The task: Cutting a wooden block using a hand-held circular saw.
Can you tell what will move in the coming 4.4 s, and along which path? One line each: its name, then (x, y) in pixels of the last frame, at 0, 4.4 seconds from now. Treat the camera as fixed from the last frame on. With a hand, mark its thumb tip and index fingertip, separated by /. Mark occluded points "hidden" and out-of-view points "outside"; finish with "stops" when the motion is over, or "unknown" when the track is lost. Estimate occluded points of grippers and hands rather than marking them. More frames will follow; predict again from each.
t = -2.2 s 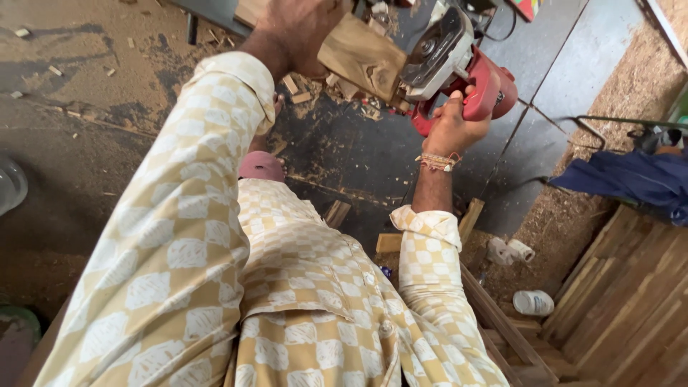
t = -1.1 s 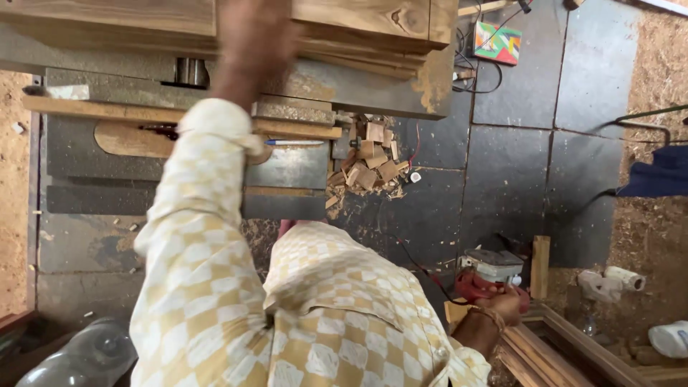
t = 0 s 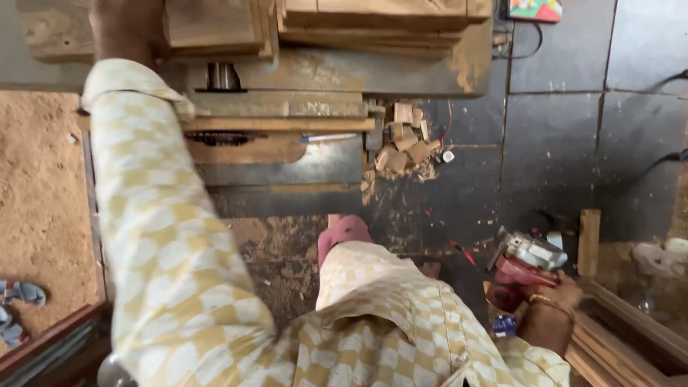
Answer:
red hand-held circular saw: (527, 269) (442, 113)
right hand: (561, 273)/(561, 273) (455, 121)/(464, 113)

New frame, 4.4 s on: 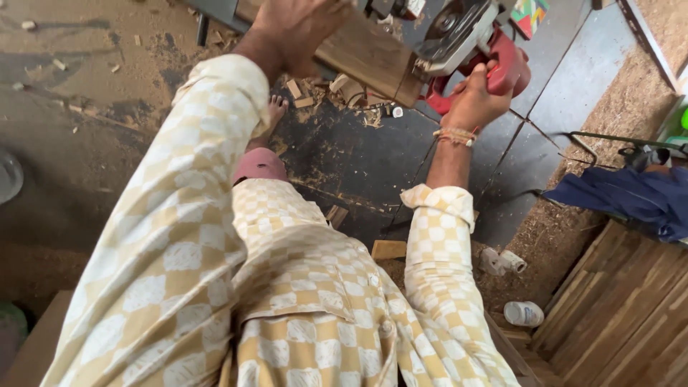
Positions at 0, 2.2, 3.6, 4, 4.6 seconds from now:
red hand-held circular saw: (471, 54) (432, 139) (446, 107) (450, 97) (490, 161)
right hand: (479, 70)/(491, 67) (427, 165)/(433, 164) (443, 129)/(451, 130) (448, 119)/(460, 112) (497, 169)/(507, 170)

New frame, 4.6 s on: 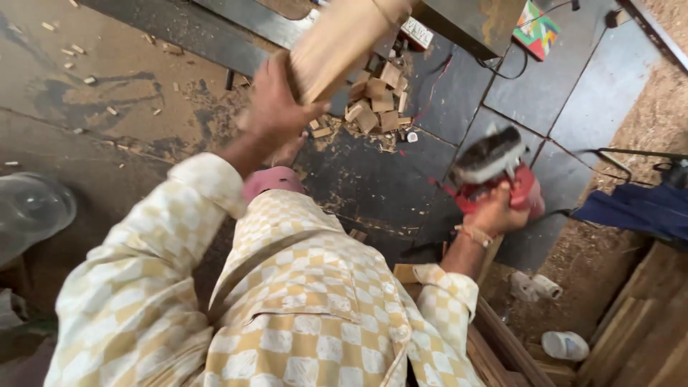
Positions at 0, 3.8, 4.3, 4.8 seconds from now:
red hand-held circular saw: (497, 174) (446, 110) (457, 82) (491, 198)
dark-grained wooden block: (328, 54) hidden (329, 81) (322, 57)
right hand: (505, 182)/(515, 182) (446, 128)/(454, 128) (458, 102)/(470, 98) (496, 210)/(510, 207)

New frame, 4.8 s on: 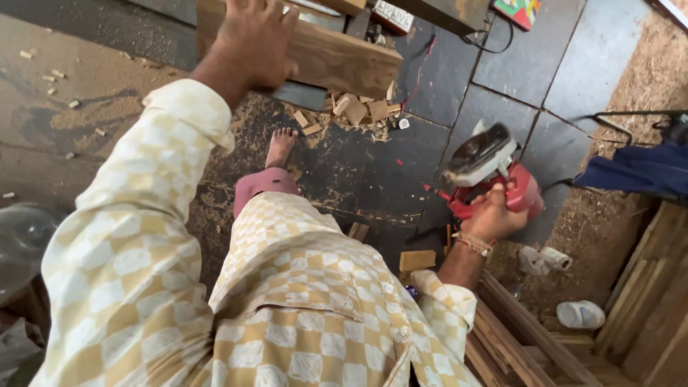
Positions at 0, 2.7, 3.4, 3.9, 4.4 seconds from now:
red hand-held circular saw: (491, 174) (421, 108) (423, 94) (441, 99) (465, 221)
dark-grained wooden block: (301, 52) (317, 76) (310, 81) (304, 99) outside
left hand: (293, 68)/(290, 4) (304, 102)/(298, 68) (299, 103)/(301, 54) (295, 127)/(296, 67) outside
right hand: (498, 186)/(511, 182) (424, 130)/(433, 126) (426, 113)/(435, 106) (454, 116)/(465, 107) (476, 216)/(475, 218)

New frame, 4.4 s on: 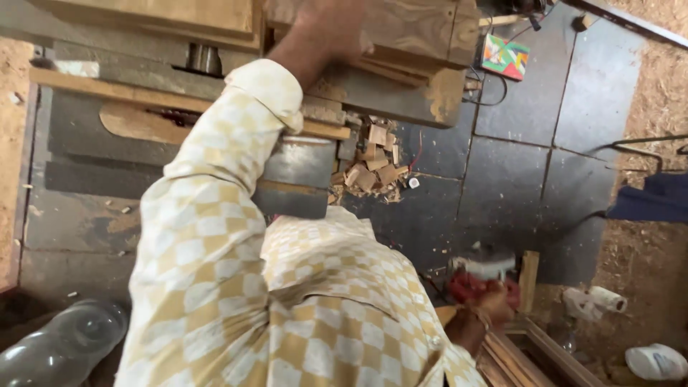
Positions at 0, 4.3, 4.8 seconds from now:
red hand-held circular saw: (484, 277) (416, 176) (417, 167)
light brown wooden block: (161, 11) (342, 161) hidden
left hand: (369, 52)/(354, 26) (329, 181)/(322, 154) unknown
right hand: (494, 272)/(493, 273) (424, 194)/(431, 192) (425, 183)/(431, 178)

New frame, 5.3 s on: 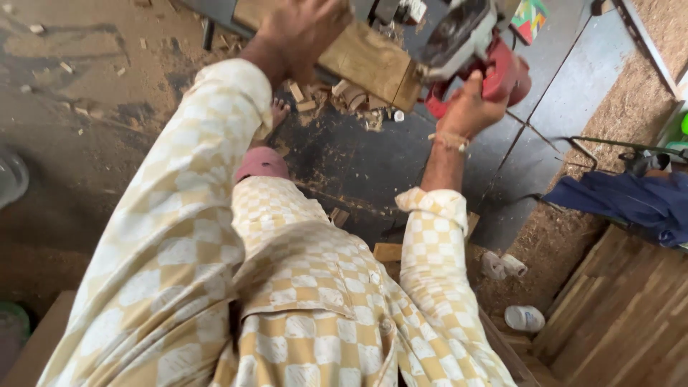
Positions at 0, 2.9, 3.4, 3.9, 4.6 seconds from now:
red hand-held circular saw: (475, 56) (442, 125) (444, 115) (464, 79) (470, 227)
right hand: (477, 79)/(489, 76) (439, 147)/(447, 147) (444, 135)/(453, 132) (467, 101)/(477, 99) (477, 235)/(485, 234)

